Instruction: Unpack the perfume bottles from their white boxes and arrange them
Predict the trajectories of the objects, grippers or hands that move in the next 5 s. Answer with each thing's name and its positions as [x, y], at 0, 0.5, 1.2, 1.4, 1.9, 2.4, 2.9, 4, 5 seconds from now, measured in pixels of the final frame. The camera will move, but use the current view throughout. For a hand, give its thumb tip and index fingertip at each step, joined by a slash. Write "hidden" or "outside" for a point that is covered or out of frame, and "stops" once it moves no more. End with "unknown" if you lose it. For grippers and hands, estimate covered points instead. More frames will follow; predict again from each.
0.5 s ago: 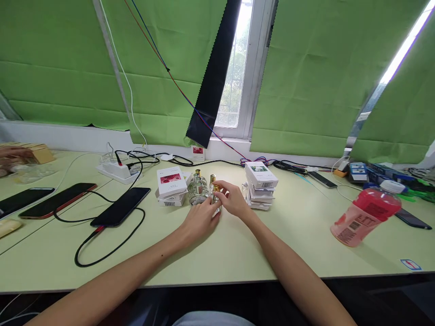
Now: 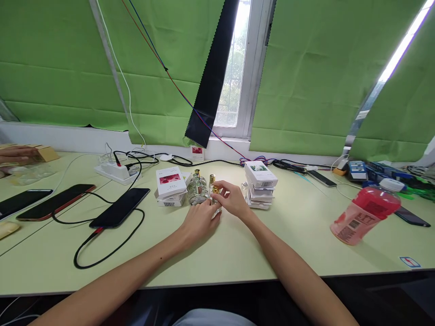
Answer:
small clear glass perfume bottle (gold top): [215, 203] [215, 204] [215, 203] [216, 203] [215, 203] [214, 201] [214, 200] [211, 193] [212, 197]
left hand: [217, 212]/[220, 208] [217, 212]/[219, 209] [217, 212]/[219, 210] [218, 212]/[222, 207] [219, 214]/[222, 208] [218, 213]/[221, 207] [218, 211]/[221, 206] [211, 204]/[218, 197] [222, 214]/[225, 210]
right hand: [212, 195]/[211, 188] [211, 194]/[213, 190] [208, 192]/[220, 192] [217, 184]/[220, 190] [230, 180]/[226, 178] [234, 197]/[231, 195] [236, 201]/[229, 200] [235, 203]/[226, 202] [235, 184]/[226, 183]

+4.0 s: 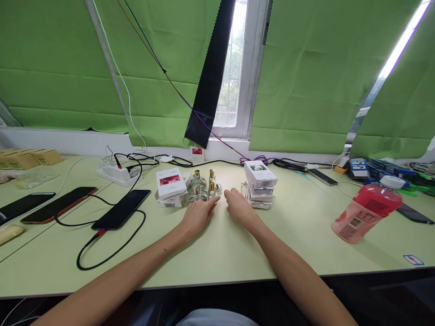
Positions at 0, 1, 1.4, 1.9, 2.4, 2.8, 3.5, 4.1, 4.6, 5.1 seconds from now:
small clear glass perfume bottle (silver top): [243, 189] hidden hidden hidden hidden [223, 200] stops
left hand: [212, 204]/[218, 197] [223, 214]/[225, 210] [225, 217]/[228, 215] [225, 218]/[227, 218] [222, 214]/[223, 207] [222, 211]/[222, 202] stops
right hand: [235, 203]/[226, 202] [235, 184]/[226, 183] [234, 185]/[228, 185] [232, 186]/[225, 187] [226, 186]/[220, 188] [224, 186]/[218, 187] [233, 182]/[225, 177] [232, 183]/[224, 180] [231, 185]/[221, 182] [231, 186]/[220, 181]

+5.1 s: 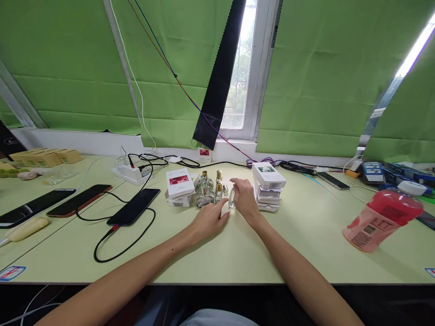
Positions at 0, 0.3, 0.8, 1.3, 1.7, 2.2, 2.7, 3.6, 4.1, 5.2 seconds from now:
right hand: [237, 187]/[227, 181] [235, 186]/[227, 181] [234, 186]/[229, 182] [234, 187]/[230, 184] [234, 186]/[231, 186] [233, 186]/[233, 188] stops

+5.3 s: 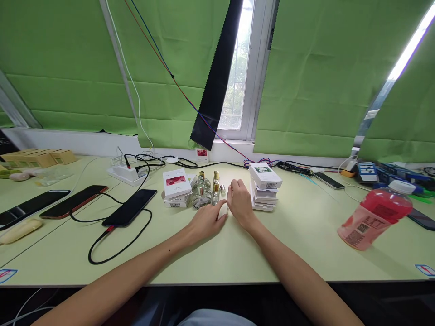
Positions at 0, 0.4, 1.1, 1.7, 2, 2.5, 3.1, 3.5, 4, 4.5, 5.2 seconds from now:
silver spray cap: [222, 188] [222, 188] hidden hidden hidden hidden hidden [228, 192] [229, 183] [229, 180] [226, 184]
left hand: [225, 215]/[227, 206] [224, 213]/[226, 203] [224, 209]/[222, 190] [225, 210]/[225, 196] stops
right hand: [232, 188]/[229, 190] [229, 187]/[228, 189] [234, 179]/[230, 187] [235, 177]/[221, 191] [228, 180]/[220, 195] [226, 180]/[220, 194] [227, 189]/[225, 198] [233, 197]/[226, 194] [231, 184]/[229, 182] [232, 178]/[232, 179] [229, 181]/[226, 182]

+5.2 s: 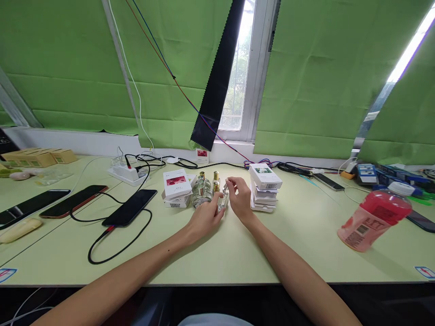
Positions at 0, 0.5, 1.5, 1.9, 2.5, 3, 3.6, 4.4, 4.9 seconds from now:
left hand: [223, 209]/[224, 199] [223, 209]/[224, 200] [223, 209]/[222, 197] [223, 208]/[221, 197] [224, 208]/[222, 197] [224, 209]/[222, 200] [226, 210]/[222, 204] [225, 211]/[221, 206] [225, 209]/[220, 208]
right hand: [229, 182]/[226, 182] [222, 186]/[222, 185] [222, 190]/[224, 189] [220, 189]/[228, 190] [222, 193]/[223, 188] [221, 191]/[229, 191] [221, 192]/[228, 191] [222, 194]/[218, 188] [221, 193]/[220, 189]

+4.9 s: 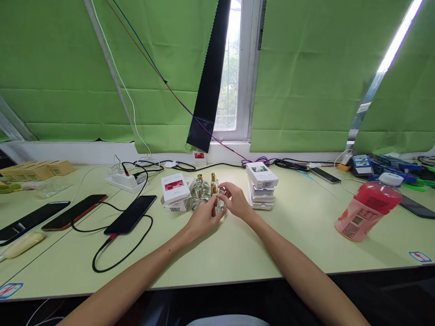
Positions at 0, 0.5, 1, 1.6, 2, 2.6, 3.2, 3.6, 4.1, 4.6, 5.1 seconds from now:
small clear glass perfume bottle (silver top): [220, 204] [221, 203] [222, 203] [223, 203] [222, 204] [223, 203] [225, 202] [224, 202] [225, 199] [224, 196] [223, 194]
silver spray cap: [222, 191] [222, 191] [223, 191] [223, 190] [223, 190] [225, 189] [226, 187] [225, 187] [226, 185] stops
left hand: [224, 210]/[219, 209] [225, 210]/[216, 214] [225, 211]/[216, 221] [225, 211]/[215, 222] [222, 209]/[212, 220] [222, 211]/[212, 224] [228, 219]/[215, 229] [229, 221]/[217, 231] [230, 223]/[219, 233] stops
right hand: [219, 195]/[218, 191] [218, 194]/[220, 193] [219, 194]/[221, 192] [217, 194]/[224, 192] [219, 193]/[225, 191] [220, 191]/[226, 190] [222, 190]/[225, 184] [220, 192]/[223, 183] [223, 189]/[224, 182] [224, 187]/[224, 180] [224, 186]/[224, 177]

